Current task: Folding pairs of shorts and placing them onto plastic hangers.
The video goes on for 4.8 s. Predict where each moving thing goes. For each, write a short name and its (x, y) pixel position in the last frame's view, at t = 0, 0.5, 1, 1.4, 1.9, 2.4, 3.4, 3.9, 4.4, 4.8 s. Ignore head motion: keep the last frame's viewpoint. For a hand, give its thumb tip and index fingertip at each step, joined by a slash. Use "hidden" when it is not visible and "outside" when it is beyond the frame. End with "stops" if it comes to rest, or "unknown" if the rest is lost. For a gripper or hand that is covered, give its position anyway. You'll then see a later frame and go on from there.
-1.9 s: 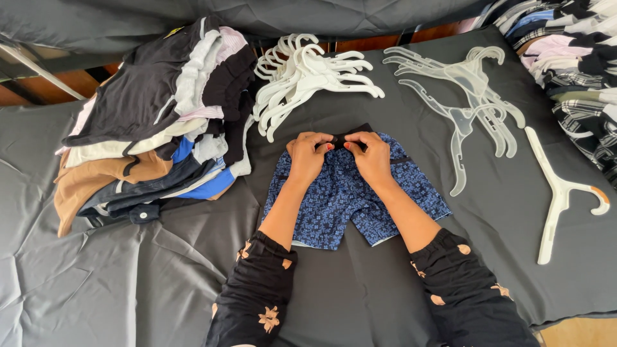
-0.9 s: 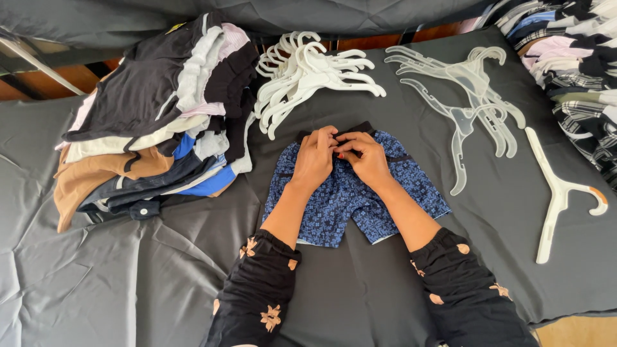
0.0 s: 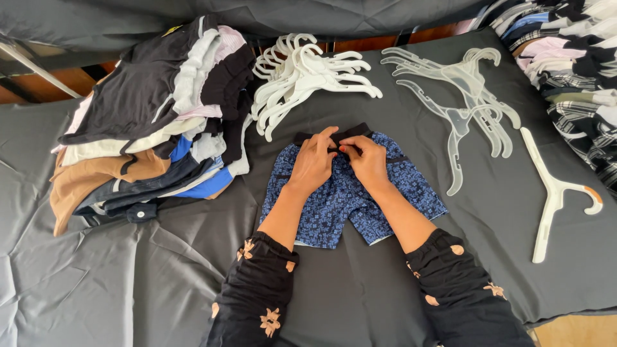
left hand: (333, 152)/(336, 129) (326, 151)/(335, 129) (327, 146)/(331, 156) (340, 150)/(334, 152) (332, 155)/(327, 159) (326, 155)/(318, 158) (329, 154)/(323, 156) (330, 159)/(322, 149) (342, 175)/(335, 138) (334, 197)/(323, 164)
right hand: (342, 144)/(342, 143) (342, 147)/(338, 145) (347, 144)/(346, 144) (344, 144)/(343, 144) (349, 144)/(350, 139) (353, 141)/(359, 135) (352, 139)/(348, 138) (349, 145)/(351, 129) (350, 169)/(350, 143) (370, 192)/(373, 165)

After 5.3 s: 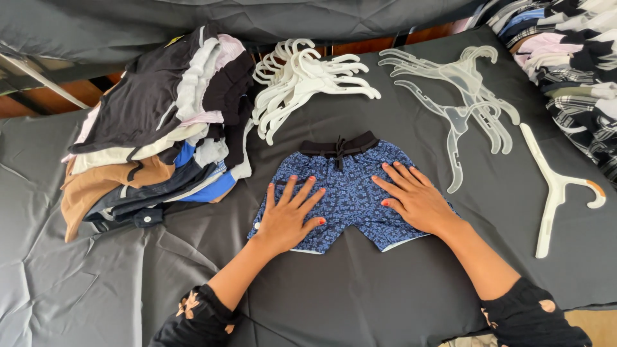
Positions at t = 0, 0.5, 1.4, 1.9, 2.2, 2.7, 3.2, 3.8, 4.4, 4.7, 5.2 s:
blue patterned shorts: (346, 194) (346, 193) (340, 185) stops
left hand: (324, 221)/(324, 191) (348, 202)/(340, 166) (342, 202)/(335, 168) (329, 186)/(324, 161) (322, 176)/(305, 154) (313, 178)/(297, 158) (310, 138)/(301, 125) (315, 147)/(310, 132) (315, 147)/(311, 139) stops
right hand: (383, 203)/(373, 178) (371, 190)/(370, 172) (362, 177)/(370, 149) (362, 182)/(361, 159) (371, 171)/(380, 151) (380, 167)/(385, 151) (360, 186)/(358, 164) (352, 111)/(355, 90) (346, 103)/(346, 97) (343, 103)/(341, 93) (357, 103)/(354, 95)

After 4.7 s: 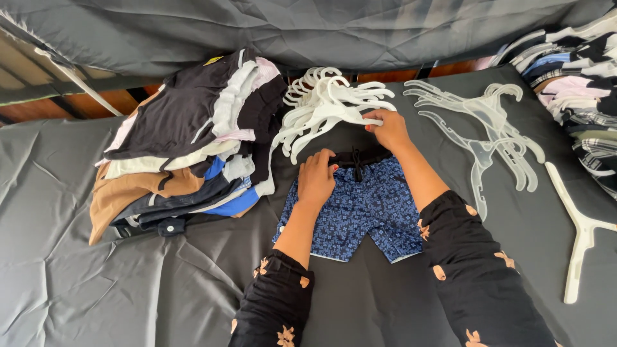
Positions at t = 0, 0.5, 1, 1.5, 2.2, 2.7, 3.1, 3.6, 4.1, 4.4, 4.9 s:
blue patterned shorts: (362, 203) (362, 203) (362, 203) (362, 203) (367, 209) (376, 209) (381, 211) (383, 216) (384, 220) (385, 218) (395, 220)
white plastic hanger: (332, 112) (342, 111) (343, 91) (407, 77) (428, 111) (471, 118) (556, 117) (523, 136) (533, 134) (586, 130) (490, 148)
left hand: (336, 165)/(332, 159) (337, 166)/(333, 161) (336, 167)/(333, 163) (336, 167)/(332, 163) (338, 169)/(337, 162) (352, 169)/(355, 164) (356, 169)/(368, 172) (355, 170)/(372, 174) (357, 167)/(375, 176) stops
right hand: (365, 124)/(364, 115) (380, 126)/(378, 118) (376, 123)/(369, 119) (377, 121)/(376, 114) (406, 133)/(408, 122) (441, 128)/(453, 117) (509, 126)/(534, 128) (490, 136)/(494, 134) (513, 129)/(521, 127) (544, 122)/(565, 129) (465, 150)/(477, 141)

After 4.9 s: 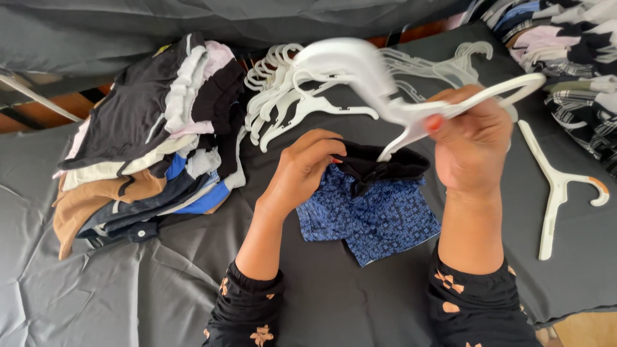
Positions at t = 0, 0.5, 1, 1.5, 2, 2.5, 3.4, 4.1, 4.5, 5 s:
blue patterned shorts: (364, 200) (350, 182) (354, 183) (358, 170) (360, 174) (347, 172) (339, 159) (330, 150) (338, 157) (342, 160)
white plastic hanger: (415, 116) (385, 121) (394, 117) (417, 118) (387, 135) (375, 133) (340, 103) (312, 89) (342, 105) (347, 115)
left hand: (327, 152)/(345, 154) (306, 130)/(314, 127) (320, 147)/(311, 137) (290, 139)/(288, 138) (332, 151)/(332, 143) (322, 161)/(315, 139) (289, 140)/(273, 115) (280, 138)/(261, 110) (300, 147)/(289, 120) (289, 140)/(294, 147)
right hand: (428, 120)/(440, 110) (387, 124)/(390, 122) (404, 114)/(405, 114) (439, 115)/(429, 118) (392, 131)/(403, 125) (367, 133)/(376, 130) (382, 116)/(391, 103) (398, 123)/(425, 76) (365, 142)/(379, 82) (380, 134)/(378, 103)

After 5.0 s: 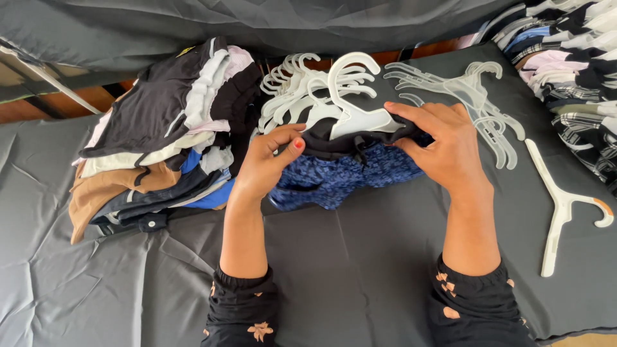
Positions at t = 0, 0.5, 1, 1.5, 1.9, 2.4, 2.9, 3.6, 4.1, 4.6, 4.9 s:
blue patterned shorts: (353, 164) (370, 147) (359, 176) (356, 176) (435, 143) hidden outside outside outside stops
white plastic hanger: (361, 120) (390, 90) (378, 104) (397, 115) (567, 96) outside outside outside outside stops
white hanger with orange patch: (562, 200) (562, 200) (562, 200) (562, 200) (562, 200) (562, 200) (562, 200) (562, 200) (562, 200) (580, 188) outside
left hand: (304, 140)/(308, 148) (300, 131)/(300, 111) (300, 137)/(269, 157) (313, 148)/(306, 144) (341, 157)/(337, 124) (432, 187)/(444, 173) (430, 189)/(441, 188) (427, 193)/(440, 193) (425, 192)/(439, 195) (432, 197)/(443, 197) (430, 195)/(442, 198)
right hand: (392, 141)/(392, 110) (406, 121)/(428, 85) (419, 150)/(433, 93) (401, 146)/(419, 131) (506, 115)/(535, 96) outside outside outside outside (567, 220)/(583, 228) (609, 237)/outside

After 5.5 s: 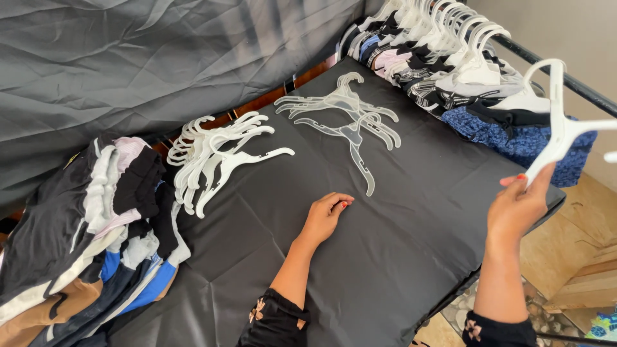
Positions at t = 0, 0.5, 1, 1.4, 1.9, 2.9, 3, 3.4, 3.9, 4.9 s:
white hanger with orange patch: (564, 130) (530, 85) (505, 145) (472, 111) (459, 118) (442, 169) (439, 170) (427, 171) stops
black shorts with grey waistband: (56, 219) (56, 219) (56, 219) (56, 219) (56, 219) (56, 219) (56, 219) (56, 219) (56, 219) (210, 248)
left hand: (342, 203)/(353, 202) (342, 204)/(354, 202) (341, 204)/(351, 202) (339, 205)/(350, 204) (338, 205)/(351, 204) (339, 205)/(351, 204) (338, 206)/(351, 206) (319, 220)/(324, 216) (134, 203)/(136, 186) (240, 206)/(235, 180)
right hand: (526, 182)/(556, 160) (513, 138)/(532, 108) (532, 194)/(528, 180) (487, 145)/(486, 136) (482, 151)/(480, 152) (449, 199)/(456, 185) (441, 196)/(450, 181) (350, 200)/(345, 183) (293, 191)/(294, 176) (302, 176)/(296, 170)

